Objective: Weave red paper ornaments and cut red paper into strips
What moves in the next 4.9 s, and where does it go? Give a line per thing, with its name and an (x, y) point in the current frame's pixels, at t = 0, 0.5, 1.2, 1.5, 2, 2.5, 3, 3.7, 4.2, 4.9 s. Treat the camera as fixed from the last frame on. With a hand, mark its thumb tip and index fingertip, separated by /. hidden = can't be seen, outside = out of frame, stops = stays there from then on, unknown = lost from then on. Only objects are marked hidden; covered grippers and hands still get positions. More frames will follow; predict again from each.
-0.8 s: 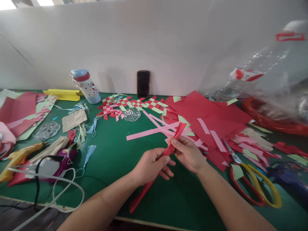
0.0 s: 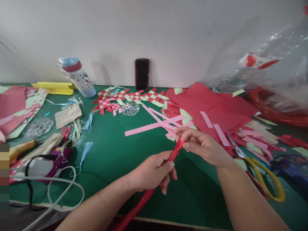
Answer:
folded red paper strip: (152, 188) (146, 193) (150, 190) (147, 193) (150, 187) (167, 162) (182, 146) (203, 141) (174, 196) (167, 194)
left hand: (177, 162)/(180, 166) (175, 164)/(182, 154) (177, 154)/(178, 162) (172, 154)/(177, 159) (173, 156)/(176, 163) (175, 156)/(178, 160) (174, 157)/(178, 164) (156, 157)/(159, 159) (140, 187)/(145, 179) (124, 184)/(133, 180)
right hand: (184, 145)/(182, 144) (180, 146)/(181, 151) (176, 144)/(172, 135) (173, 146)/(173, 146) (177, 140)/(181, 146) (190, 130)/(185, 130) (191, 133)/(190, 136) (239, 129)/(239, 128) (166, 193)/(158, 184) (166, 196)/(159, 188)

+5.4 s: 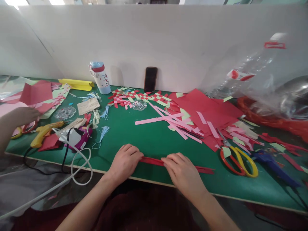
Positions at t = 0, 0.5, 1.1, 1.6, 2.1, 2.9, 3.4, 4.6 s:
folded red paper strip: (166, 163) (164, 164) (163, 161) (170, 164) (173, 167) stops
left hand: (140, 156)/(143, 157) (140, 158)/(143, 159) (139, 157)/(145, 155) (152, 163)/(152, 164) (148, 166)/(152, 166) (142, 163)/(149, 163) (147, 159)/(144, 162) (143, 157)/(139, 161)
right hand: (166, 162)/(162, 161) (156, 162)/(150, 158) (179, 159)/(174, 158) (178, 167)/(175, 164) (193, 177)/(188, 175) (198, 181)/(190, 175) (196, 175)/(195, 177) (206, 174)/(207, 176)

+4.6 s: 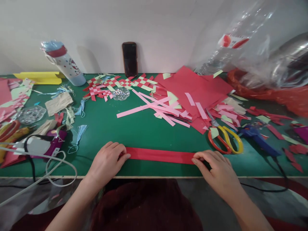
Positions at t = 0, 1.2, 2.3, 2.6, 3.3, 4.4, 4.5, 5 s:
left hand: (127, 152)/(124, 157) (118, 154)/(128, 147) (150, 161)/(151, 160) (146, 155)/(148, 156) (147, 147)/(147, 151) (152, 179)/(149, 152) (152, 180)/(149, 152) (152, 183)/(148, 152)
right hand: (193, 159)/(195, 160) (194, 159)/(196, 160) (177, 160)/(172, 157) (177, 157)/(173, 156) (176, 151)/(176, 151) (176, 151)/(173, 149) (169, 155)/(165, 148) (149, 174)/(149, 150)

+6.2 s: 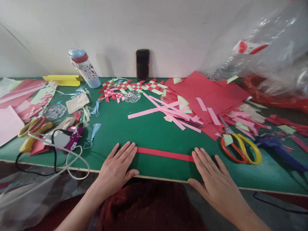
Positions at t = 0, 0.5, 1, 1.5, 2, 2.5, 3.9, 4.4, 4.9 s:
folded red paper strip: (165, 154) (161, 176) (162, 162) (164, 159) (162, 159) (163, 160) (163, 160) (159, 160) (159, 159)
left hand: (137, 171)/(137, 148) (128, 175)/(132, 170) (127, 157)/(130, 157) (131, 161)/(144, 157) (136, 163)/(145, 159) (160, 180)/(159, 158) (153, 181)/(154, 159) (135, 178)/(135, 159) (134, 178)/(135, 159)
right hand: (188, 177)/(194, 153) (203, 184)/(191, 174) (203, 162)/(196, 159) (200, 158)/(200, 155) (168, 164)/(159, 158) (166, 167)/(160, 158) (159, 182)/(159, 158) (157, 181)/(158, 156) (138, 183)/(140, 157)

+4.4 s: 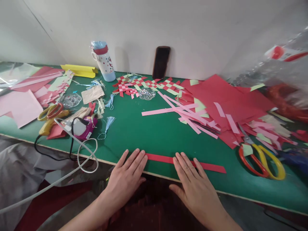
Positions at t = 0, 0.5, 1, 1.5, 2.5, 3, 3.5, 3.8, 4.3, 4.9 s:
folded red paper strip: (173, 161) (173, 160) (173, 161) (177, 161) (176, 162) (178, 162) (172, 159) (188, 161) (193, 162) (194, 163)
left hand: (146, 176)/(147, 157) (145, 175)/(147, 157) (145, 174)/(146, 157) (160, 184)/(153, 157) (191, 187)/(190, 163) (162, 185)/(160, 159) (150, 181)/(145, 156) (161, 173)/(163, 156) (159, 173)/(161, 157) (178, 186)/(171, 157)
right hand: (169, 182)/(173, 158) (151, 181)/(154, 155) (165, 183)/(171, 157) (197, 187)/(211, 165) (187, 184)/(193, 160) (186, 183)/(194, 159) (180, 177)/(187, 154) (152, 176)/(155, 151) (178, 185)/(187, 159) (223, 187)/(238, 168)

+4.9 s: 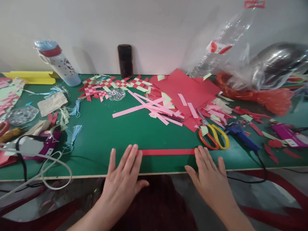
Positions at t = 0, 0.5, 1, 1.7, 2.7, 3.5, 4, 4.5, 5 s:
folded red paper strip: (163, 152) (132, 170) (133, 168) (154, 147) (153, 146) (156, 145) (154, 144) stops
left hand: (150, 178)/(142, 152) (153, 174)/(154, 156) (152, 183)/(151, 157) (133, 183)/(131, 158) (124, 169)/(128, 154) (153, 175)/(147, 150) (146, 167)/(146, 149) (152, 171)/(147, 149) (129, 176)/(125, 153)
right hand: (187, 166)/(195, 147) (141, 181)/(145, 156) (154, 173)/(158, 150) (174, 156)/(179, 136) (136, 169)/(138, 145) (172, 155)/(179, 136) (145, 164)/(144, 146) (175, 155)/(177, 137) (178, 155)/(180, 137)

